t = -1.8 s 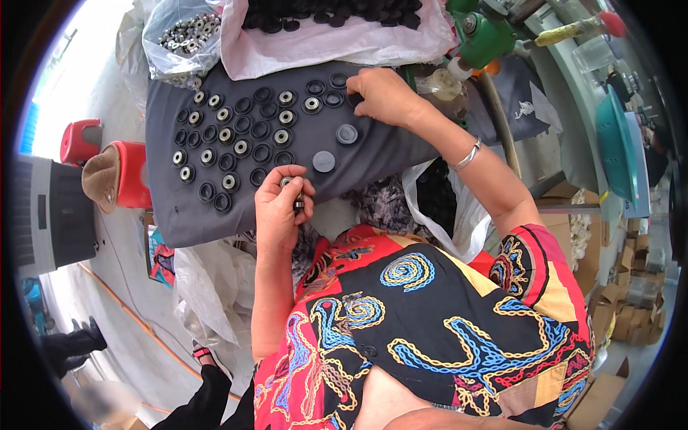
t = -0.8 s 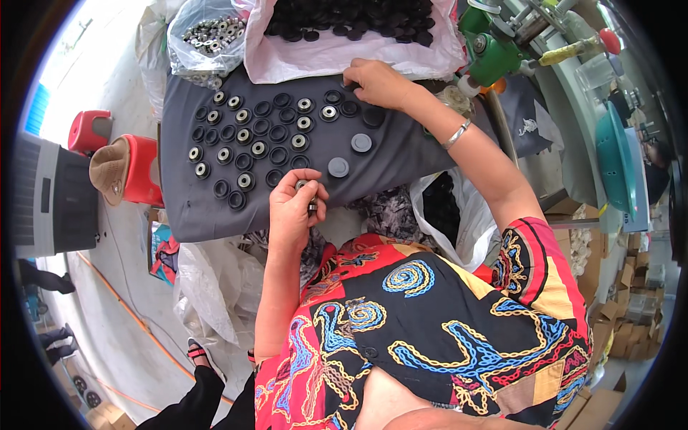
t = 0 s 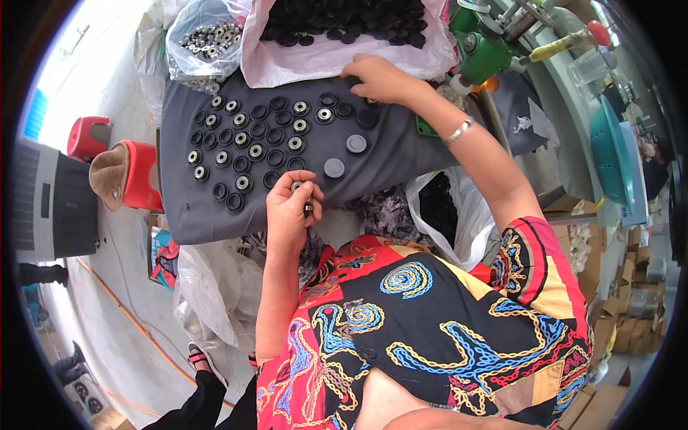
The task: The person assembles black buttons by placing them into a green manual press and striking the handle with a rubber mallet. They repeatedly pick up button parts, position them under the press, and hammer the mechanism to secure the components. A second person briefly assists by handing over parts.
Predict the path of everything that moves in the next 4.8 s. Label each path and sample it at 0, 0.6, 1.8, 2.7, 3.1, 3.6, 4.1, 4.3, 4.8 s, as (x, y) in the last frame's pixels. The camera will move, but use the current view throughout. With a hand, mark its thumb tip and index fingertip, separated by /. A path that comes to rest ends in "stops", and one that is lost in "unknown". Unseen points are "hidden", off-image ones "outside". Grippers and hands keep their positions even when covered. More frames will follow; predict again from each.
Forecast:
handful of metal bearings: (304, 197) (303, 196) hidden hidden hidden hidden hidden hidden (288, 201)
round black button cap: (354, 82) (372, 96) hidden hidden hidden hidden hidden hidden hidden
round black button cap: (344, 110) (344, 110) (344, 110) hidden hidden hidden hidden hidden (333, 120)
right hand: (357, 91)/(345, 78) (375, 106)/(365, 89) (337, 96)/(323, 89) (324, 122)/(318, 111) (344, 115)/(330, 103) (342, 96)/(339, 83) (355, 108)/(357, 93) (355, 108)/(354, 93) (343, 126)/(337, 111)

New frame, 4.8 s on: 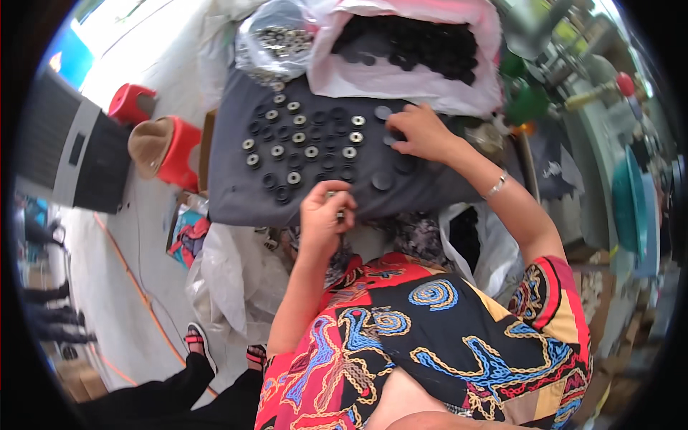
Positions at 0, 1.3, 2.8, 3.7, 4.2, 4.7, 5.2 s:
right hand: (398, 147)/(395, 132) (375, 141)/(363, 139) (372, 143)/(358, 129) (380, 151)/(368, 135) (375, 150)/(369, 135) (336, 148)/(344, 133) (340, 131)/(341, 121)

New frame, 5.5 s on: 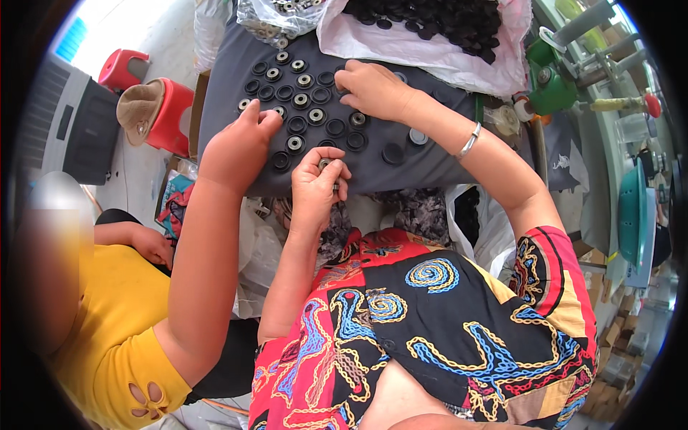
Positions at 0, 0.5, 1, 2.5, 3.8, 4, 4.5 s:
handful of metal bearings: (329, 173) (330, 174) (328, 174) (298, 187) stops
left hand: (340, 159)/(341, 154) (340, 161)/(343, 155) (340, 161)/(342, 155) (307, 171)/(308, 167) (312, 173)/(314, 169) (312, 172)/(314, 168) (307, 177)/(309, 176)
right hand: (347, 101)/(345, 87) (355, 106)/(346, 93) (362, 126)/(356, 112) (363, 161)/(359, 150) (323, 122)/(313, 106) (322, 123)/(314, 105) (316, 132)/(311, 118)

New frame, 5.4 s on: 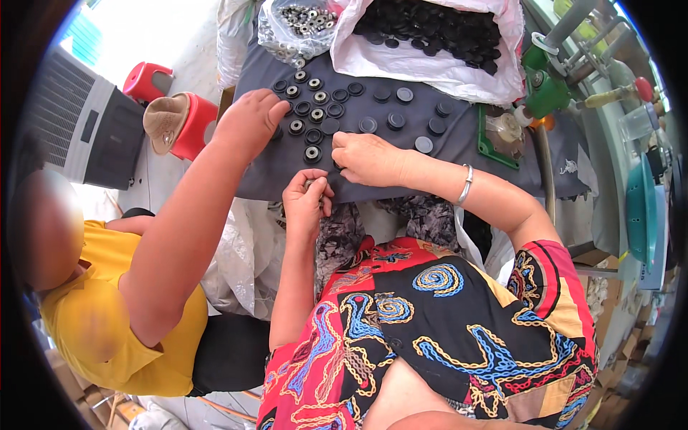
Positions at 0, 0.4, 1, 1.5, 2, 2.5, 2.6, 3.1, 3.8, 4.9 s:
handful of metal bearings: (313, 190) hidden hidden hidden (281, 184) (281, 184) (280, 186) (280, 184) (280, 183) (287, 180)
round black button cap: (339, 162) (343, 163) (323, 159) (306, 155) (306, 166) stops
left hand: (323, 177)/(325, 174) (304, 170)/(303, 151) (303, 175)/(312, 156) (296, 180)/(300, 167) (291, 174)/(295, 166) (289, 170)/(294, 164) (289, 171)/(293, 166) (289, 172)/(293, 167) (292, 171)/(295, 168) (296, 172)/(301, 169)
right hand: (346, 172)/(347, 162) (347, 164)/(344, 156) (358, 173)/(356, 163) (319, 162)/(314, 150) (315, 174)/(317, 161) (361, 93)/(357, 89) (357, 91)/(352, 83) (363, 97)/(356, 85) (303, 134)/(300, 125) (189, 111)/(180, 113)

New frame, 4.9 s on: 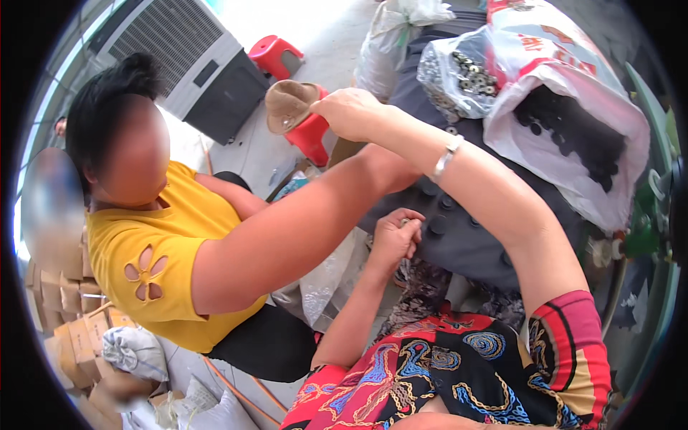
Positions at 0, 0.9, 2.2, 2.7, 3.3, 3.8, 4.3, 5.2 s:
round black button cap: hidden hidden hidden (466, 160) (457, 146) (461, 155) (461, 155) hidden
right hand: (342, 123)/(331, 119) (353, 104)/(340, 98) (477, 168)/(471, 159) (470, 169)/(461, 154) (459, 165)/(461, 155) (474, 185)/(467, 169) (491, 181)/(488, 172) (458, 187)/(451, 171)

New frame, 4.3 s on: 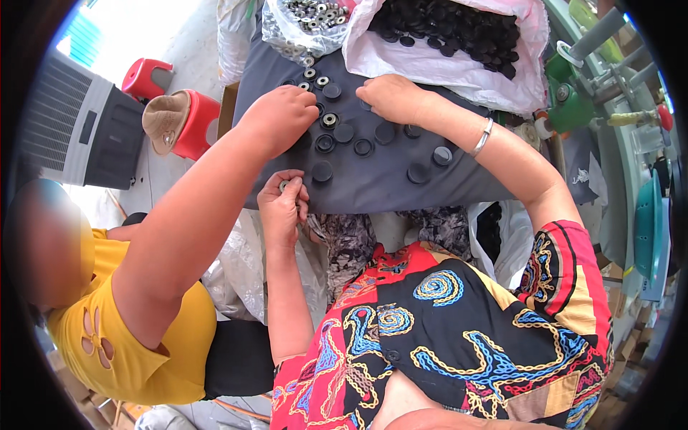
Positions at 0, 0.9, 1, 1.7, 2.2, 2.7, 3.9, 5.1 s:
right hand: (376, 106)/(369, 97) (339, 126)/(326, 112) (339, 127)/(327, 114) (338, 132)/(339, 117) (379, 164)/(378, 162) (383, 172)/(373, 163) (321, 93)/(320, 76) (318, 130)/(320, 115)

